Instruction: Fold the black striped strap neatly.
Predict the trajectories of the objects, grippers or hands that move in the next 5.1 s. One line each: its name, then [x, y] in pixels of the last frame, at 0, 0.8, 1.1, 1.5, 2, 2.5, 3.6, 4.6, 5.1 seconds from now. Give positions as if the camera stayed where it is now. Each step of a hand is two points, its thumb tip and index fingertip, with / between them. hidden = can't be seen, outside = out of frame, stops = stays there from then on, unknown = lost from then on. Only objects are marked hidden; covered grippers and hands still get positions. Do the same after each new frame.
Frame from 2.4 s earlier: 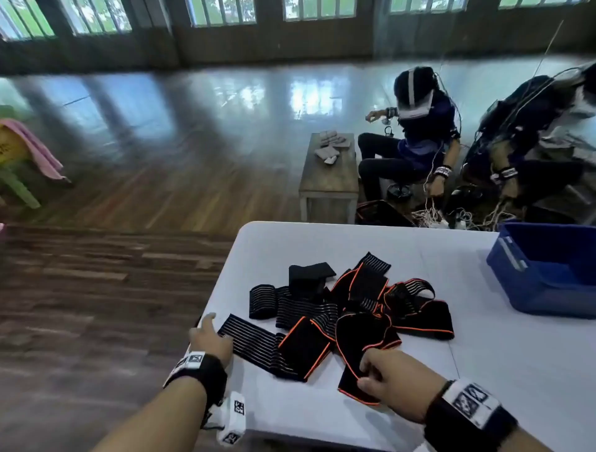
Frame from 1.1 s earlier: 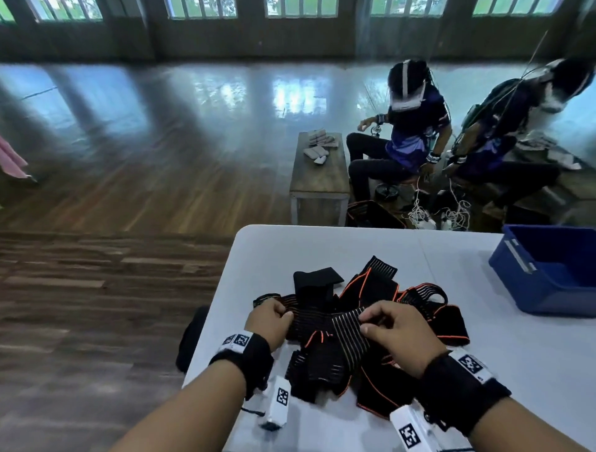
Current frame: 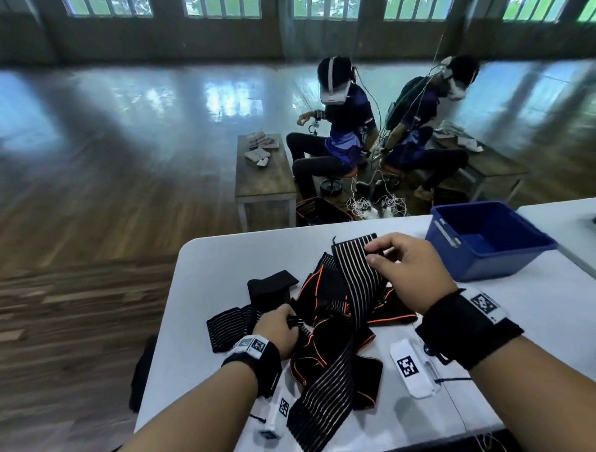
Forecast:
black striped strap: [354, 312] [362, 243] [389, 245] [415, 256] [420, 267] [428, 273] [458, 262] [480, 233] [471, 246]
left hand: [297, 327]/[297, 320] [292, 228]/[313, 208] [331, 220]/[352, 214] [391, 222]/[410, 200] [417, 233]/[426, 209] [444, 242]/[450, 212] [517, 218]/[510, 204] [511, 157]/[527, 149] [512, 166]/[528, 160]
right hand: [370, 255]/[366, 251] [392, 201]/[391, 196] [429, 184]/[430, 178] [467, 200]/[469, 194] [468, 211]/[469, 202] [461, 225]/[463, 210] [514, 221]/[524, 207] [555, 171]/[567, 164] [546, 175]/[561, 164]

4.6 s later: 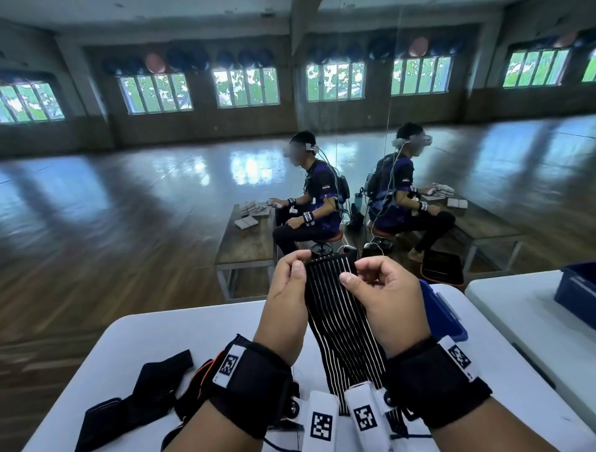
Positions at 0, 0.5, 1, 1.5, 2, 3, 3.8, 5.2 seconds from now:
black striped strap: [340, 326] [330, 340] [337, 341] [338, 331] [322, 364] [318, 412] stops
left hand: [299, 262]/[316, 253] [309, 268]/[318, 264] [323, 284]/[308, 264] [314, 280]/[318, 252] [296, 276]/[300, 255] [303, 382]/[296, 378] outside outside
right hand: [342, 275]/[352, 268] [336, 279]/[343, 269] [348, 266]/[343, 260] [336, 297]/[341, 293] outside/[326, 427] outside outside outside

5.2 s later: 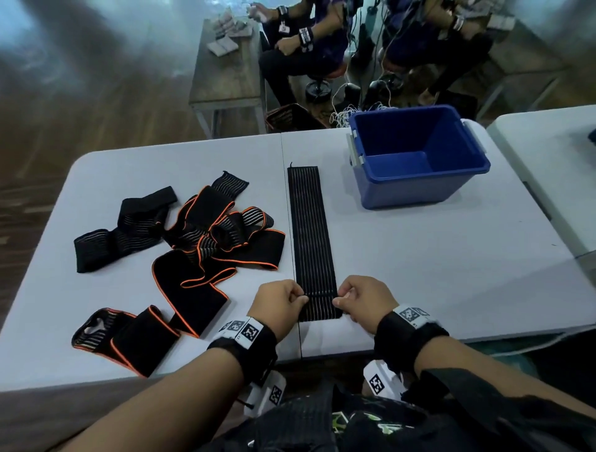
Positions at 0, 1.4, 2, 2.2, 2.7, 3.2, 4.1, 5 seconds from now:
left hand: [306, 293]/[303, 296] [297, 281]/[291, 272] [292, 281]/[301, 278] [300, 294]/[302, 274] [297, 273]/[293, 290] [300, 278]/[307, 266] [302, 274]/[293, 291] [304, 294]/[307, 268]
right hand: [334, 301]/[341, 300] [339, 282]/[338, 272] [331, 294]/[331, 275] [334, 285]/[333, 273] [330, 271]/[345, 289] [322, 277]/[330, 267] [327, 270]/[344, 293] [322, 290]/[322, 269]

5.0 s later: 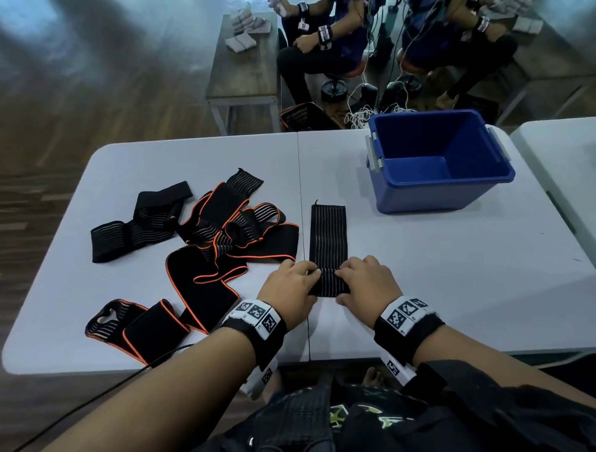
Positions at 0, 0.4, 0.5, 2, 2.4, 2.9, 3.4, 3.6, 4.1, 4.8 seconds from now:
black striped strap: [329, 250] [328, 246] [328, 246] [324, 261] [321, 261] [321, 256] [329, 261] [331, 264] [335, 268] [343, 267]
left hand: [315, 297]/[320, 271] [317, 273]/[305, 254] [316, 271]/[306, 257] [315, 274]/[314, 277] [317, 271]/[304, 282] [317, 271]/[303, 250] [327, 279]/[318, 238] [331, 284]/[328, 248] [335, 291]/[322, 265] [328, 259]/[323, 250]
right hand: [334, 293]/[335, 272] [342, 270]/[344, 260] [341, 270]/[346, 261] [331, 278]/[341, 286] [328, 269]/[346, 271] [324, 264]/[335, 240] [334, 274]/[329, 248] [344, 278]/[337, 252] [354, 279]/[339, 251] [356, 262]/[364, 254]

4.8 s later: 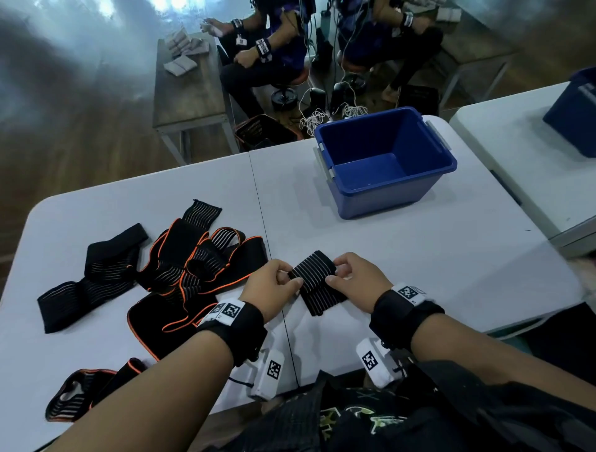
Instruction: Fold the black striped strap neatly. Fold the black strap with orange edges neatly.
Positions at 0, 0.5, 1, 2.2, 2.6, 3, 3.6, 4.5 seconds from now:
black striped strap: [318, 281] [351, 268] [414, 264] [441, 234] [448, 228] stops
black strap with orange edges: [240, 263] [240, 263] [240, 263] [240, 263] [240, 263] [240, 263] [240, 263] [174, 268]
black strap with orange edges: [179, 244] [179, 244] [179, 244] [179, 244] [179, 244] [179, 244] [179, 244] [213, 249]
left hand: [300, 279]/[293, 271] [337, 261]/[328, 254] [416, 259]/[408, 236] [432, 230]/[424, 224] [351, 248]/[350, 250] [228, 311]/[232, 312] [198, 295]/[198, 291] [117, 236]/[114, 225]
right hand: [327, 276]/[334, 265] [364, 268]/[371, 255] [438, 261]/[441, 244] [471, 224]/[469, 219] [408, 236]/[409, 234] [296, 273]/[296, 273] [231, 265]/[229, 263] [229, 243]/[237, 250]

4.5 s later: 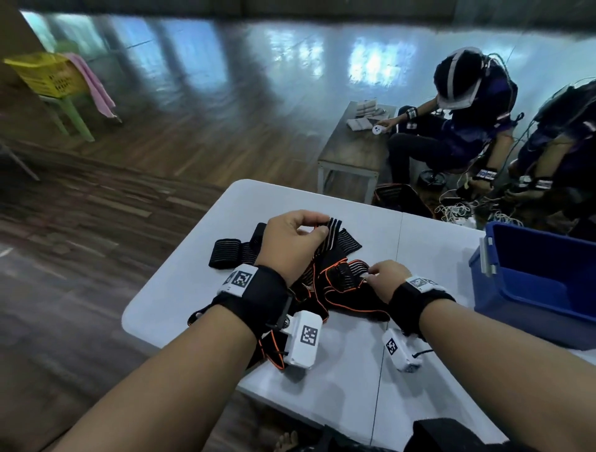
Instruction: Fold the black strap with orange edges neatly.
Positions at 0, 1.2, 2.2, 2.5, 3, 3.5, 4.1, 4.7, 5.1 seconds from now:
black strap with orange edges: [321, 270] [432, 243] [450, 275] [449, 284] [445, 296] [464, 284] [424, 290] [397, 347] [403, 342]
black strap with orange edges: [343, 272] hidden hidden hidden [320, 255] stops
left hand: [324, 228]/[329, 221] [454, 178]/[456, 156] [507, 207]/[528, 191] [498, 189]/[502, 190] [477, 219]/[461, 216] [474, 271]/[502, 234] [436, 240]/[452, 209] [406, 291]/[410, 280] [403, 309]/[411, 307]
right hand: [365, 275]/[367, 284] [489, 189]/[491, 165] [561, 212]/[555, 199] [543, 219]/[569, 207] [510, 246]/[529, 224] [519, 242]/[535, 222] [440, 359]/[443, 332] [418, 398]/[429, 381] [430, 391]/[432, 393]

